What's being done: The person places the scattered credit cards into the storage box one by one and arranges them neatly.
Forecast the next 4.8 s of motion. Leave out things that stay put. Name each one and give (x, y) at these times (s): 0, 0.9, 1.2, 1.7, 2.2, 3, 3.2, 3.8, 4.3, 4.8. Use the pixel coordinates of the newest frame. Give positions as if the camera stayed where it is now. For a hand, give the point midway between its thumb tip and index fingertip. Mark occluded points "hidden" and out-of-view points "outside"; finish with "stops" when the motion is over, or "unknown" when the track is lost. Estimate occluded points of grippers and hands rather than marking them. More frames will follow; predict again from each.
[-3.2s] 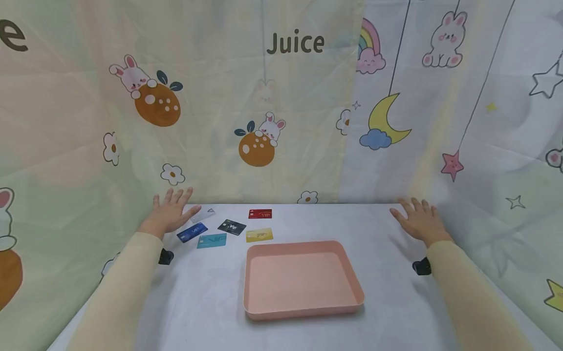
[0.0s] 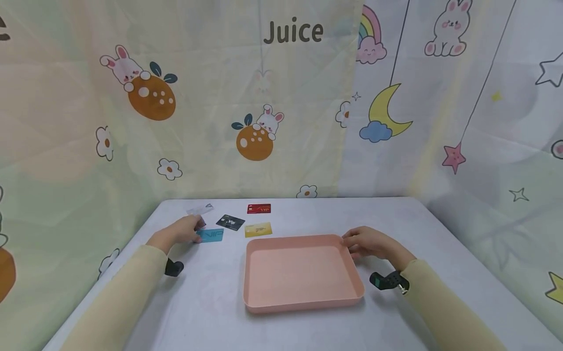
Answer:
light blue VIP card: (209, 236) (212, 232) (216, 226) (225, 223) (238, 227) (269, 246) (275, 249) (285, 259) (291, 263) (301, 273)
left hand: (203, 237) (202, 228) (205, 220) (211, 217) (223, 220) (255, 237) (261, 241) (271, 250) (278, 254) (290, 262)

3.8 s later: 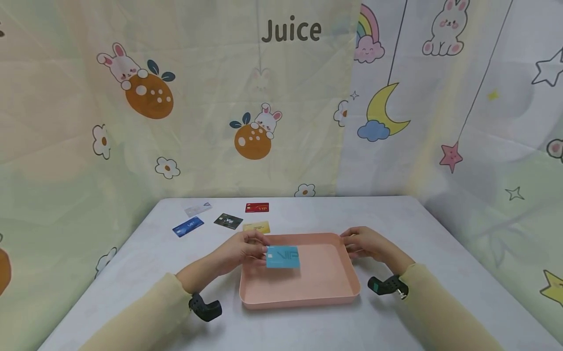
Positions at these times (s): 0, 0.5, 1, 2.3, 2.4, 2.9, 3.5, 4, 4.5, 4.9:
light blue VIP card: (282, 257) (289, 262) (299, 271) (312, 281) (314, 281) (316, 284) (319, 284) (323, 286) (327, 286) (327, 287)
left hand: (269, 248) (275, 252) (288, 261) (300, 270) (301, 271) (303, 276) (305, 276) stops

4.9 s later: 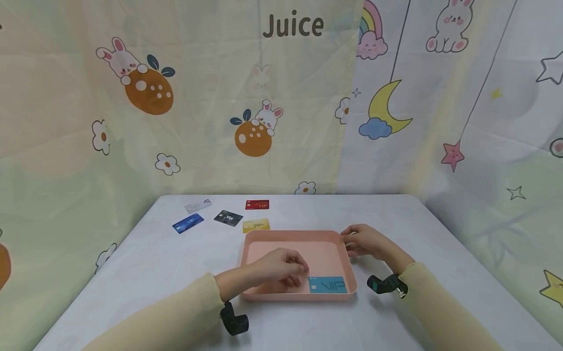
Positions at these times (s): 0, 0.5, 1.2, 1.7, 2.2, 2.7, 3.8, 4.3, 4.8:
left hand: (308, 272) (301, 261) (280, 233) (256, 217) (250, 217) (246, 224) (248, 226) (246, 224) (244, 220)

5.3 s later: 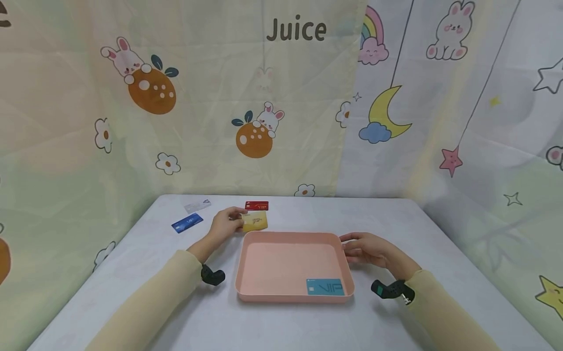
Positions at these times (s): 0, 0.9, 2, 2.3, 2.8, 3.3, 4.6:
yellow card: (254, 222) (266, 221) (292, 239) (297, 243) (300, 246) (303, 252) (316, 265)
left hand: (245, 218) (254, 219) (280, 232) (284, 235) (289, 238) (294, 244) (305, 257)

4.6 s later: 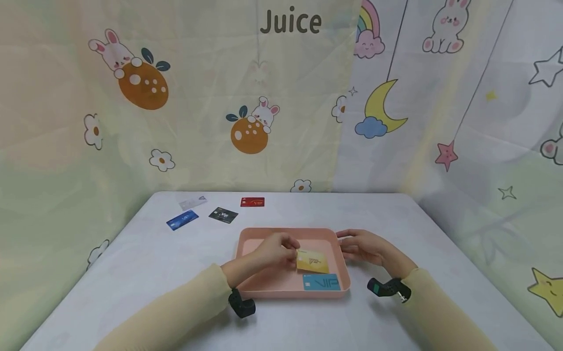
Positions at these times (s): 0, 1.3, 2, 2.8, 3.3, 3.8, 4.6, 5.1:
left hand: (301, 253) (305, 256) (296, 248) (277, 231) (258, 224) (247, 218) (221, 213) (203, 210)

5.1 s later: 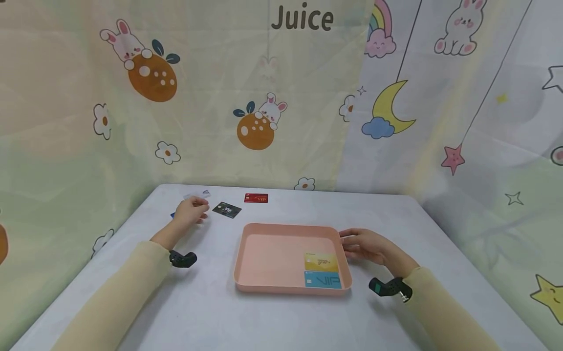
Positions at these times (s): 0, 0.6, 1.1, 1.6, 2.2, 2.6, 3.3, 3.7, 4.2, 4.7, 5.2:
dark blue card: (173, 215) (173, 215) (173, 215) (193, 211) (191, 210) (192, 212) (215, 204) (226, 203) (242, 206) (254, 210) (268, 215)
left hand: (207, 205) (195, 208) (182, 211) (179, 216) (179, 214) (175, 211) (197, 203) (208, 201) (222, 205) (234, 207) (249, 211)

